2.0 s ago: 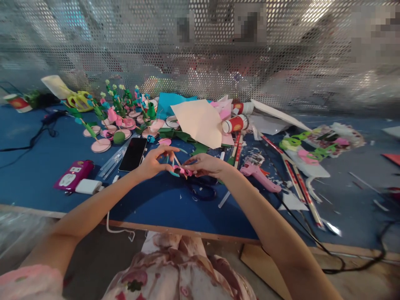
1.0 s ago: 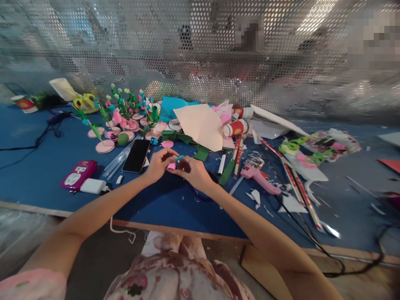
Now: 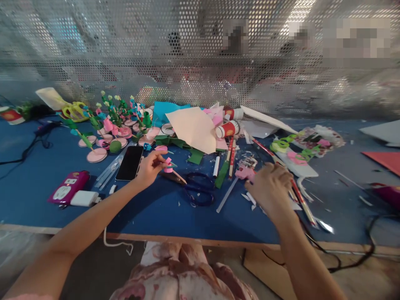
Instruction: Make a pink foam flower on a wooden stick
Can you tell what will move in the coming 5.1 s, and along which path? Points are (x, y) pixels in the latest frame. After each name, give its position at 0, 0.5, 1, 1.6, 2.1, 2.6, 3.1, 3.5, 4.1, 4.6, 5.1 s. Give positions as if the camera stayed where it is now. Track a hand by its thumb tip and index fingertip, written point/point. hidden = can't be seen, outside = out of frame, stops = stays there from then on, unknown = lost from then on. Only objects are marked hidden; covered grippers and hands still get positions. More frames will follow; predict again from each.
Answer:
pink foam flower on a wooden stick: (169, 167) (169, 167) (174, 165) (179, 167) (180, 168) (179, 168) (179, 169) (157, 161) (157, 170) (156, 165) (164, 154)
pink hot glue gun: (249, 174) (266, 159) (242, 155) (239, 161) (238, 162) (241, 162) (243, 162) (258, 167) (256, 179) stops
left hand: (170, 163)/(167, 153) (166, 171)/(166, 169) (172, 170)/(169, 166) (173, 180)/(172, 173) (174, 181)/(174, 184) (173, 182)/(173, 186) (174, 186)/(174, 187) (161, 157)/(156, 149) (158, 170)/(151, 157) (155, 165)/(147, 153) (166, 157)/(156, 140)
right hand: (249, 174)/(260, 163) (251, 162)/(253, 165) (228, 168)/(238, 181) (222, 176)/(232, 185) (222, 178)/(233, 186) unknown

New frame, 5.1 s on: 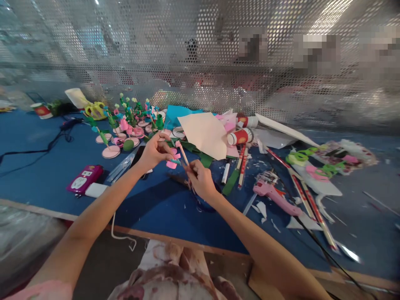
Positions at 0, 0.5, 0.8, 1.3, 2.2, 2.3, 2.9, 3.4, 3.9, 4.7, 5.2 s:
left hand: (178, 159)/(169, 141) (176, 158)/(168, 138) (176, 158)/(169, 138) (176, 156)/(170, 141) (179, 159)/(174, 146) (179, 158)/(174, 146) (179, 158)/(177, 148) (179, 159)/(177, 148) (178, 158)/(175, 147) (176, 162)/(176, 150) (176, 164)/(176, 152)
right hand: (186, 167)/(189, 172) (180, 169)/(184, 176) (180, 172)/(183, 177) (180, 172)/(185, 177) (179, 174)/(183, 178) (178, 175)/(182, 179) (179, 175)/(182, 179) (179, 175)/(182, 180) (179, 173)/(182, 179) (181, 171)/(183, 174) (183, 169)/(180, 177)

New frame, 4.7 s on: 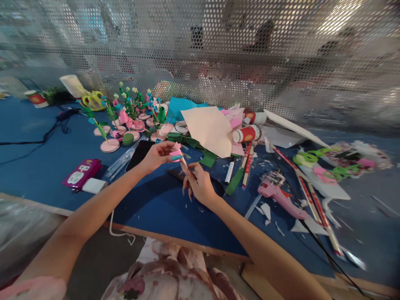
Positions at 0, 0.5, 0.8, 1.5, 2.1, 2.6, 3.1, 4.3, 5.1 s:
left hand: (178, 160)/(178, 147) (178, 162)/(178, 149) (178, 164)/(178, 154) (181, 164)/(177, 159) (181, 159)/(174, 156) (182, 160)/(179, 156) (181, 159)/(177, 157) (183, 157)/(179, 153) (180, 155)/(182, 151)
right hand: (183, 169)/(185, 172) (186, 167)/(182, 176) (184, 166)/(181, 177) (184, 164)/(181, 175) (178, 171)/(182, 178) (184, 165)/(182, 176) (179, 170)/(187, 173) (187, 162)/(188, 168) (189, 160)/(187, 170)

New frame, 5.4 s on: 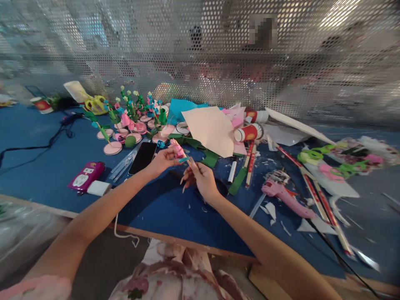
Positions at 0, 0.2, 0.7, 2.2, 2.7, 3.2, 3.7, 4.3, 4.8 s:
right hand: (191, 160)/(188, 171) (188, 163)/(186, 174) (185, 165)/(184, 172) (184, 162)/(187, 181) (180, 171)/(186, 172) (182, 168)/(183, 172) (184, 170)/(180, 175) (178, 175)/(184, 175) (182, 169)/(180, 172)

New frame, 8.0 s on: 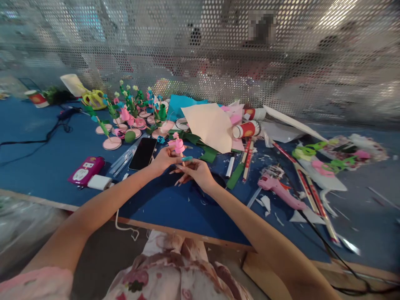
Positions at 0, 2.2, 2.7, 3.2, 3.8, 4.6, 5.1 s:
pink foam flower on a wooden stick: (177, 146) (180, 126) (185, 133) (186, 133) (185, 131) (158, 129) (164, 134)
dark blue-handled scissors: (206, 194) hidden hidden hidden (212, 156) (220, 178) (220, 178)
pink round foam base: hidden (173, 143) (173, 143) (173, 143) (173, 143) (170, 144) (181, 165)
left hand: (188, 161)/(186, 150) (197, 127)/(193, 119) (203, 129)/(196, 120) (206, 132)/(196, 119) (199, 131)/(196, 127) (171, 135)/(163, 131) (175, 144)/(166, 133)

